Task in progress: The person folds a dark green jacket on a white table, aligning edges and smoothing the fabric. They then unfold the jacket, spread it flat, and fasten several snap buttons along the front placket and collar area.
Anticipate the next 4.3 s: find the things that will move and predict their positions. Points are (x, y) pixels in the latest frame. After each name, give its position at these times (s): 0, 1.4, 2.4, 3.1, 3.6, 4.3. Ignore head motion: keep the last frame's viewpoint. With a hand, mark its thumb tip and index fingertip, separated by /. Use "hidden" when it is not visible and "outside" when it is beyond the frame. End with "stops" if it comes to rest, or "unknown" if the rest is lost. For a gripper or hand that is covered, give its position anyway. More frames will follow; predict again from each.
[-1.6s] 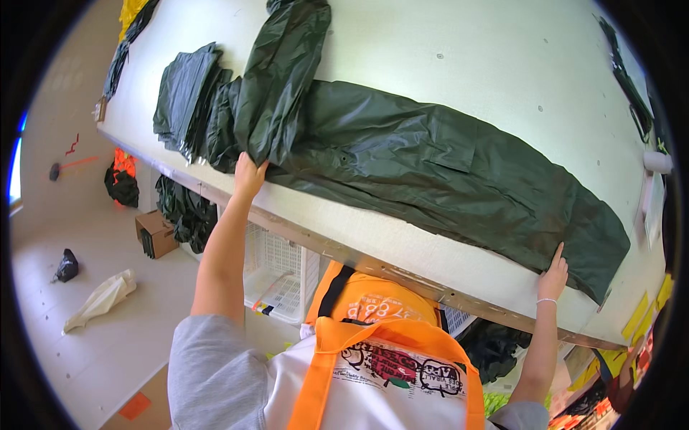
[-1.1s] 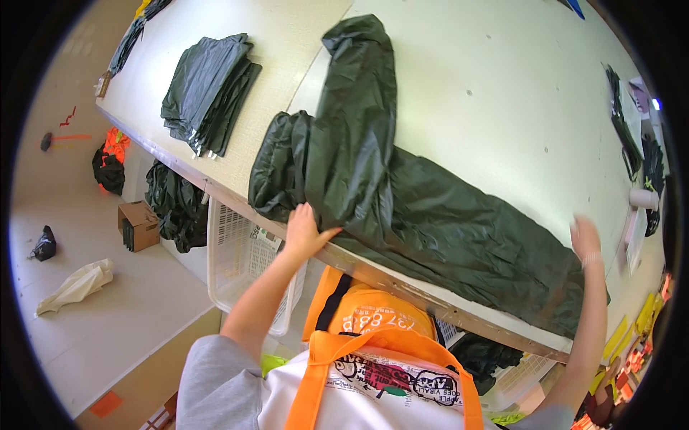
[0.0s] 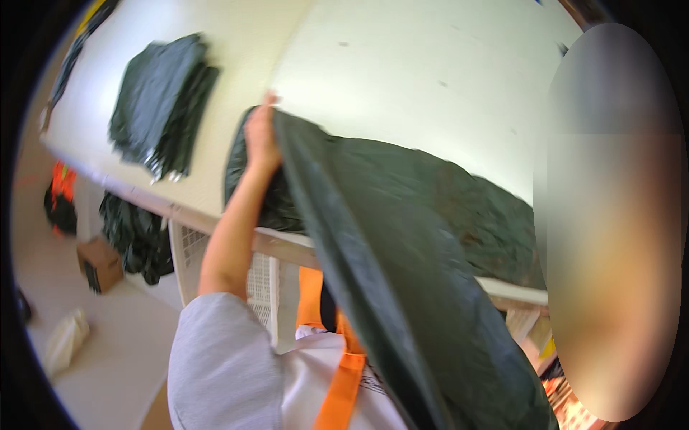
dark green jacket: (393, 220) (469, 228) (434, 222) (370, 174) (369, 199) (341, 193)
left hand: (286, 125)/(265, 94) (341, 163)/(317, 135) (495, 233)/(493, 207) (484, 235)/(479, 218) (465, 291)/(454, 268) (242, 181)/(222, 181)
right hand: (582, 340)/(585, 335) (518, 236)/(529, 224) (610, 223)/(616, 206) (507, 172)/(498, 167) (466, 181)/(474, 187) (299, 161)/(288, 130)

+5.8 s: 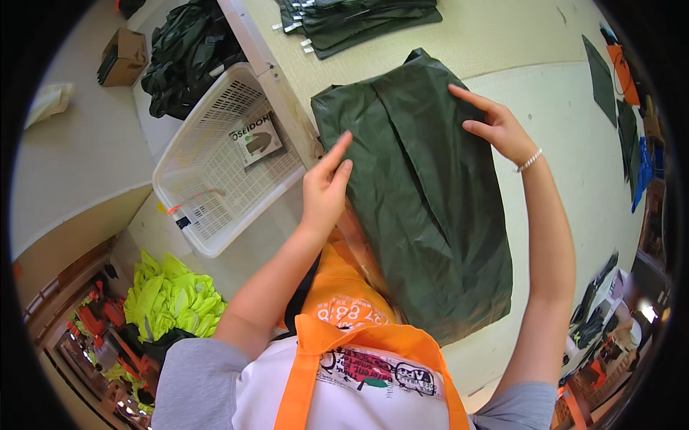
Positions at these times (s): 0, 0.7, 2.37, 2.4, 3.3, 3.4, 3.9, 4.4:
dark green jacket: (420, 193) (423, 212) (423, 214) (424, 215) (449, 244) (452, 246) (418, 177) (418, 198)
left hand: (351, 164)/(331, 128) (358, 169)/(350, 175) (413, 132)/(406, 103) (412, 128)/(405, 105) (452, 248)/(465, 232) (449, 232)/(458, 230) (418, 198)/(437, 208) (357, 227)/(359, 229)
right hand: (466, 122)/(457, 80) (447, 117)/(459, 124) (476, 148)/(476, 139) (485, 160)/(485, 150) (484, 329)/(511, 318) (493, 303)/(522, 283) (497, 210)/(503, 205) (464, 236)/(458, 250)

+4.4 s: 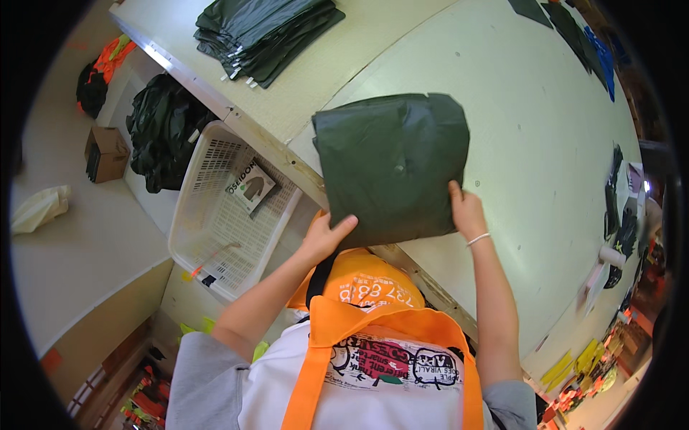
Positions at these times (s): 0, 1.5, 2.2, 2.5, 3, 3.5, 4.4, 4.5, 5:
dark green jacket: (392, 167) (434, 197) (411, 223) (402, 235) (420, 124) (406, 116) (468, 303) (461, 292) (416, 218)
dark green pouch with printed front: (262, 24) (262, 24) (262, 24) (262, 24) (262, 24) (258, 2) (441, 166) (443, 166) (470, 156)
left hand: (346, 209)/(353, 214) (414, 211)/(429, 172) (374, 227)/(354, 202) (354, 261)/(335, 234) (392, 180)/(386, 162) (301, 29)/(295, 7) (423, 197)/(427, 189) (428, 190)/(429, 184) (413, 145)/(414, 142)
right hand: (449, 183)/(454, 201) (438, 212)/(461, 189) (428, 250)/(457, 237) (409, 274)/(464, 260) (375, 160)/(422, 135) (382, 162)/(414, 123) (445, 324)/(468, 314) (431, 322)/(459, 306) (415, 258)/(433, 227)

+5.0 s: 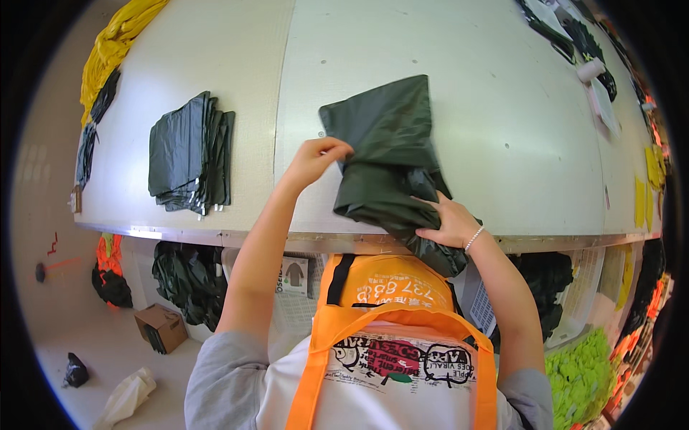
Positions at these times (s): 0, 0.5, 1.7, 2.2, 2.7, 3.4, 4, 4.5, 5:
dark green jacket: (396, 204) (424, 182) (434, 205) (405, 188) (407, 189) (418, 192) (400, 198) (390, 195) (407, 163)
dark green pouch with printed front: (382, 127) (406, 110) (454, 126) (413, 125) (418, 124) (429, 132) (411, 138) (404, 136) (405, 117)
left hand: (344, 158)/(344, 155) (372, 176)/(364, 183) (386, 203)/(386, 161) (393, 187)/(401, 181) (406, 193)/(410, 185) (412, 198)/(416, 194) (401, 200)/(406, 196) (402, 204)/(405, 199) (390, 189)/(395, 185)
right hand: (420, 234)/(416, 198) (433, 204)/(441, 185) (442, 183)/(460, 161) (424, 160)/(433, 157) (402, 133)/(404, 122) (422, 116)/(424, 109) (376, 130)/(384, 123) (376, 132)/(384, 125) (431, 203)/(425, 200)

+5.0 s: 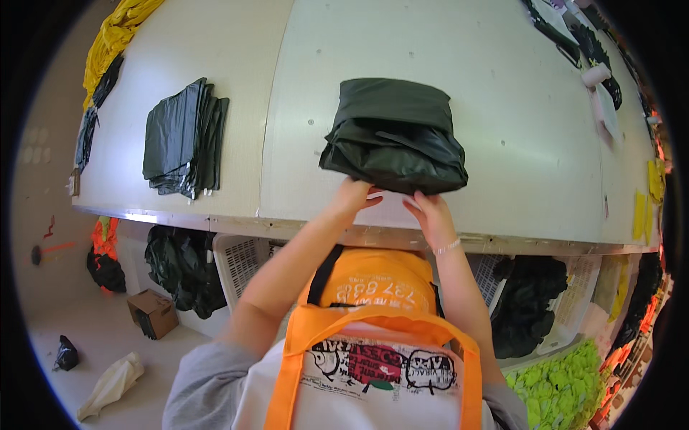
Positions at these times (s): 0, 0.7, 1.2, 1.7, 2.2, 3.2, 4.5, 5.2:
dark green jacket: (394, 154) (419, 152) (424, 147) (436, 145) (473, 162) hidden hidden hidden
dark green pouch with printed front: (394, 107) (403, 109) (404, 103) (405, 99) (416, 122) (420, 147) (433, 171) (422, 186)
left hand: (375, 180)/(382, 176) (406, 171)/(455, 159) (413, 168)/(449, 148) (418, 141)/(450, 117) (434, 157)/(465, 146) (445, 192)/(464, 189) (438, 234)/(448, 227) (438, 248)/(453, 235)
right hand: (417, 195)/(412, 192) (414, 191)/(417, 170) (418, 180)/(416, 164) (416, 184)/(412, 181) (426, 185)/(429, 181) (413, 233)/(413, 226) (444, 249)/(443, 247) (445, 256)/(449, 259)

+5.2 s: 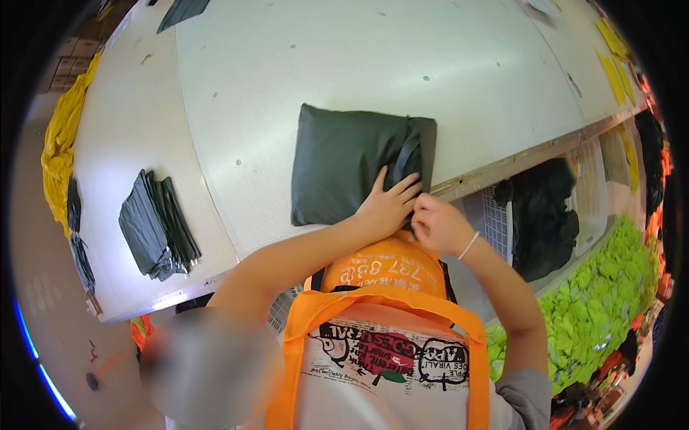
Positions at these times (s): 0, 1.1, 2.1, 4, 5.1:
dark green pouch with printed front: (361, 167) (327, 170) (329, 178) (365, 169) (298, 283)
left hand: (408, 217)/(417, 197) (375, 160)/(369, 130) (345, 127)/(331, 110) (327, 202)/(291, 202) (331, 281)/(318, 271)
right hand: (414, 225)/(420, 226) (373, 132)/(372, 127) (359, 143)/(364, 142) (414, 163)/(427, 152) (444, 238)/(445, 234)

